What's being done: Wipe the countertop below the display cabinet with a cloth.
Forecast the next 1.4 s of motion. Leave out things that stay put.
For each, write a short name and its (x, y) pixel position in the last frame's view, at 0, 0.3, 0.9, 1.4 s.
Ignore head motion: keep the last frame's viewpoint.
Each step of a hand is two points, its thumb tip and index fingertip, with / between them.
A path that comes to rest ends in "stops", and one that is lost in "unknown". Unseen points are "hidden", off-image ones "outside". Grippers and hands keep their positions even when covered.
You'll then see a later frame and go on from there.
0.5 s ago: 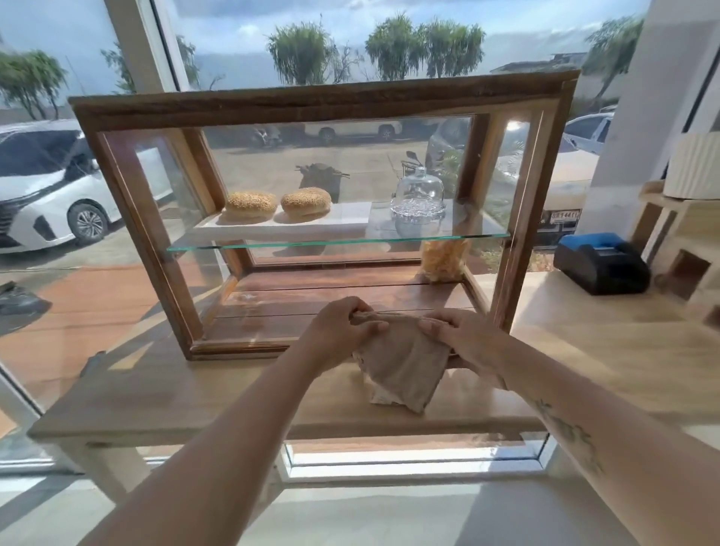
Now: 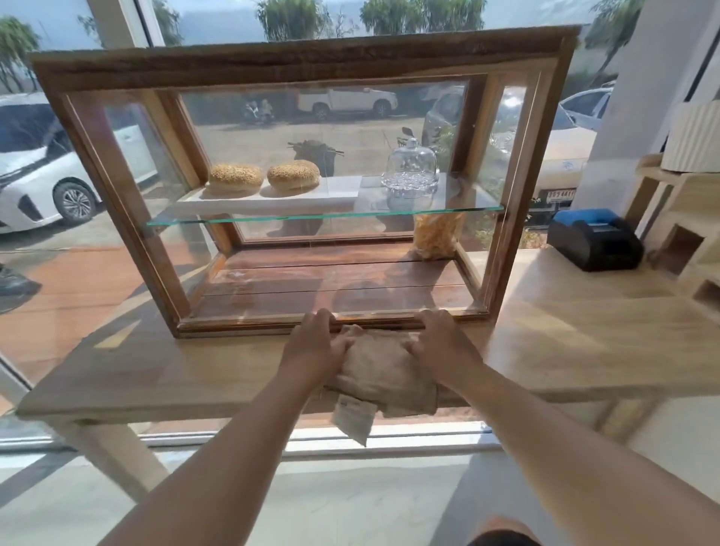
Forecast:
beige cloth: (380, 371) (378, 370) (539, 361) (561, 347)
left hand: (351, 335)/(334, 323) (372, 364)/(364, 331) (516, 351)/(514, 327) (550, 347)/(539, 321)
right hand: (400, 336)/(411, 328) (385, 366)/(386, 341) (552, 344)/(535, 324) (559, 335)/(572, 312)

